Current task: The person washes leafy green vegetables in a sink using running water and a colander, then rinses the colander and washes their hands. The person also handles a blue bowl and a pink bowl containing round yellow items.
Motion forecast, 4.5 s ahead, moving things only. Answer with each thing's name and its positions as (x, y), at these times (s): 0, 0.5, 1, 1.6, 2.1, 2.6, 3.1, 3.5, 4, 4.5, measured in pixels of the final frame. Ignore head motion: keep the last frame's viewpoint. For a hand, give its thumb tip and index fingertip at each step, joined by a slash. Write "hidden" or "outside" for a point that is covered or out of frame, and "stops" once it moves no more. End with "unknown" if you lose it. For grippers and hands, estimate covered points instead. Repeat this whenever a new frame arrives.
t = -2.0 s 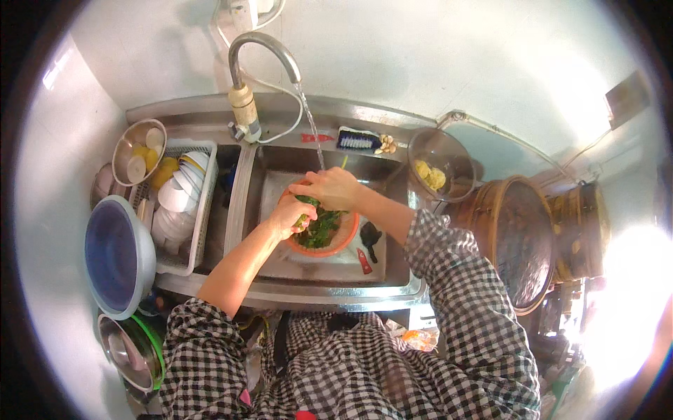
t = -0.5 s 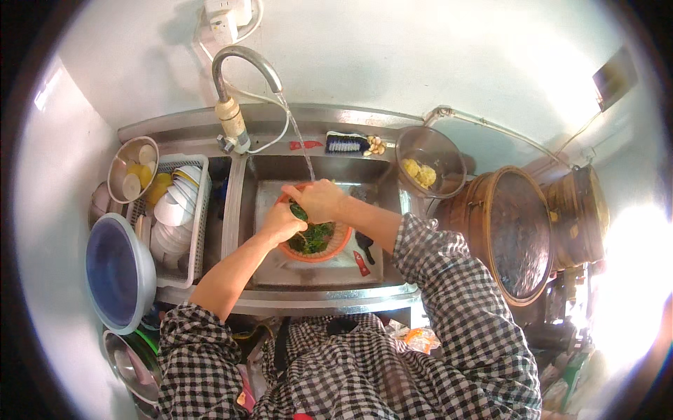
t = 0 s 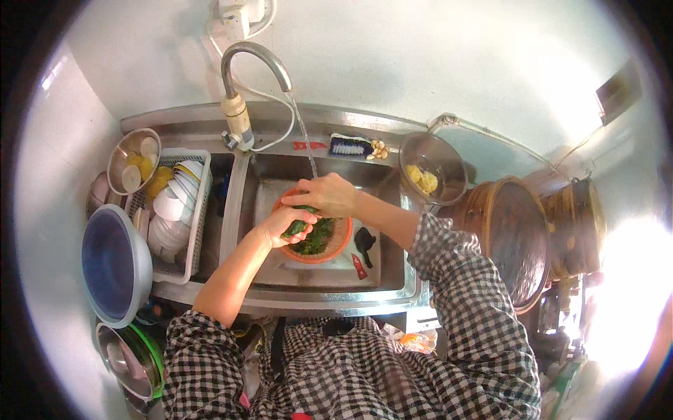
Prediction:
bunch of leafy greens: (300, 218) (312, 182) (297, 203) (289, 207) (289, 200) (284, 189) (287, 186) (296, 186) (293, 203) (374, 222)
left hand: (312, 212)/(309, 220) (293, 207)/(296, 172) (282, 204)/(289, 191) (294, 224)/(294, 214) (292, 221)/(291, 208) (295, 202)/(292, 195) (275, 193)/(283, 187) (288, 189)/(286, 179) (273, 185)/(285, 189) (339, 198)/(343, 200)
right hand: (314, 211)/(292, 200) (313, 203)/(310, 199) (300, 222)/(302, 215) (302, 207)/(294, 192) (309, 198)/(310, 183) (296, 191)/(293, 188) (291, 190)/(284, 190) (293, 183)/(283, 213) (290, 204)/(278, 212) (366, 213)/(361, 208)

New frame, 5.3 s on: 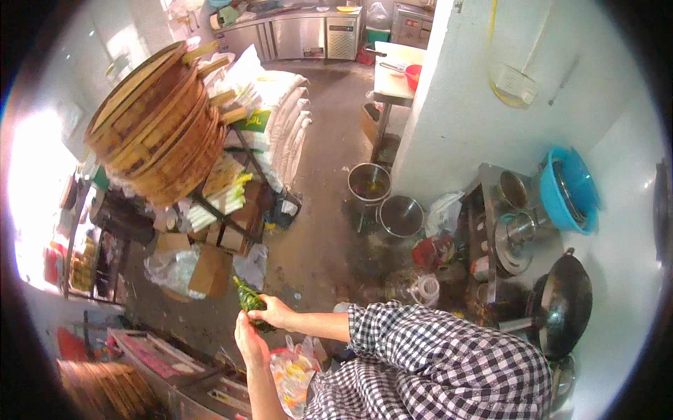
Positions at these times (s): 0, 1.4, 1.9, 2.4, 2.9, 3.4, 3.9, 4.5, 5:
bunch of leafy greens: (252, 304) (397, 92) (397, 92) hidden hidden hidden hidden hidden hidden
left hand: (241, 317)/(248, 309) (280, 160)/(283, 165) (341, 159)/(342, 166) (400, 187)/(397, 193) (473, 315)/(466, 317) outside outside outside outside
right hand: (250, 313)/(250, 304) (391, 110)/(404, 102) (434, 156)/(428, 146) (405, 298)/(411, 292) outside outside outside outside outside

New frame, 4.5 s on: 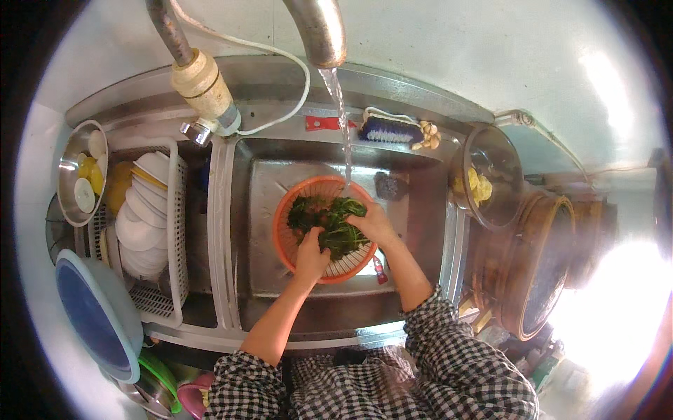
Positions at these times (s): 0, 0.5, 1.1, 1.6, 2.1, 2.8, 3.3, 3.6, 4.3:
bunch of leafy greens: (331, 222) (334, 221) (336, 223) (329, 214) (329, 222) (325, 246) (336, 258) (339, 267) (338, 242)
left hand: (323, 251)/(316, 228) (324, 209)/(326, 210) (332, 193)/(330, 182) (326, 192)/(315, 186) (301, 192)/(322, 199) (340, 222)/(342, 178) (356, 205)/(364, 208) (358, 200)/(364, 207) (342, 196)/(351, 182)
right hand: (344, 220)/(346, 198) (339, 215)/(337, 206) (334, 215)/(335, 182) (335, 190)/(329, 187) (317, 207)/(320, 193) (311, 229)/(306, 223) (316, 240)/(310, 219) (311, 255)/(310, 219) (321, 236)/(326, 208)

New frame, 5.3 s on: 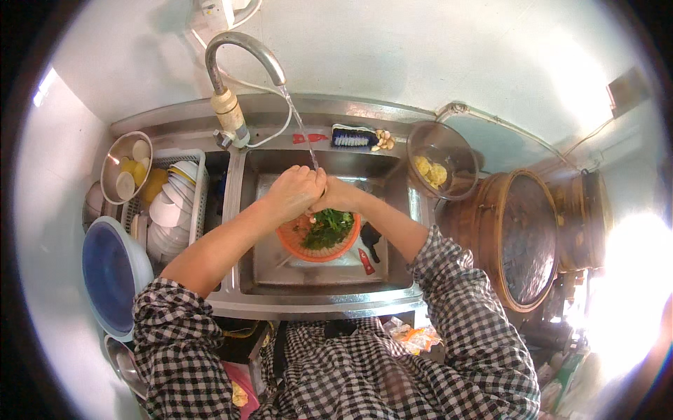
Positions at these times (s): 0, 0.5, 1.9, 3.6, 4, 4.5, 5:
bunch of leafy greens: (319, 194) (310, 206) (296, 191) (305, 197) (300, 214) (297, 219) (309, 181)
left hand: (306, 197)/(318, 172) (301, 217)/(299, 207) (283, 191)/(296, 174) (288, 199)/(300, 180) (307, 227)/(301, 220) (294, 197)/(309, 213) (302, 209)/(319, 193)
right hand: (312, 213)/(308, 194) (312, 213)/(312, 193) (300, 211)/(302, 197) (304, 214)/(297, 198) (312, 218)/(296, 196) (310, 207)/(287, 198) (312, 209)/(305, 194)

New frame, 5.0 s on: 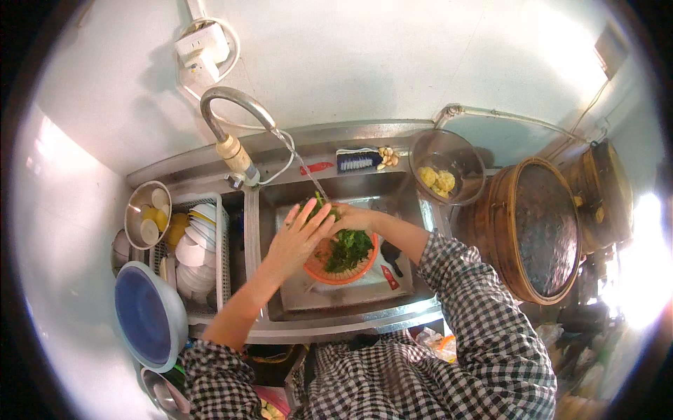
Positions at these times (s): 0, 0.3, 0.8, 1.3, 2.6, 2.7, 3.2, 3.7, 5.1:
bunch of leafy greens: (319, 210) (319, 229) (319, 237) (329, 228) (345, 233) (346, 231) (325, 215) (337, 233) outside
left hand: (315, 238)/(328, 221) (308, 239)/(311, 219) (329, 234)/(327, 235) (338, 230)/(337, 232) (359, 247)/(351, 237) (359, 246)/(350, 238) (338, 230)/(334, 223) (334, 231)/(332, 226) (510, 378)/(506, 381)
right hand: (325, 236)/(318, 223) (322, 247)/(312, 229) (318, 223)/(311, 207) (322, 208)/(324, 214) (333, 229)/(330, 224) (334, 227)/(335, 229) (322, 211)/(324, 219) (340, 226)/(345, 224) outside

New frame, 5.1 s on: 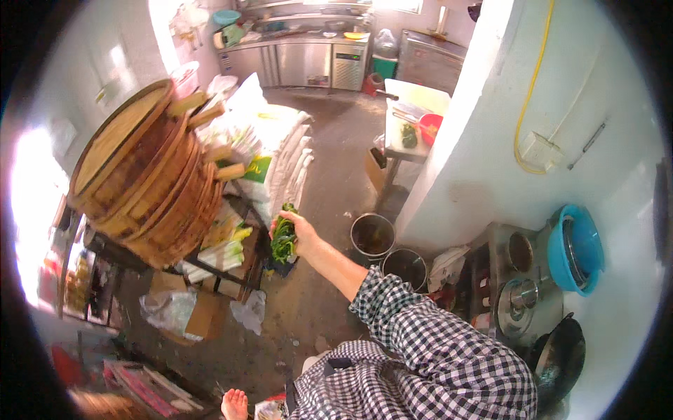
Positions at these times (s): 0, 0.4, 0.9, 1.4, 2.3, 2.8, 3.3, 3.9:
bunch of leafy greens: (283, 235) (354, 107) (411, 114) (407, 123) hidden hidden hidden hidden
left hand: (224, 391)/(230, 391) (217, 329)/(220, 329) (228, 311)/(233, 315) (238, 329)/(241, 331) outside unknown
right hand: (281, 210)/(277, 218) (358, 94)/(351, 98) (411, 105)/(420, 113) (416, 96)/(416, 101) outside unknown

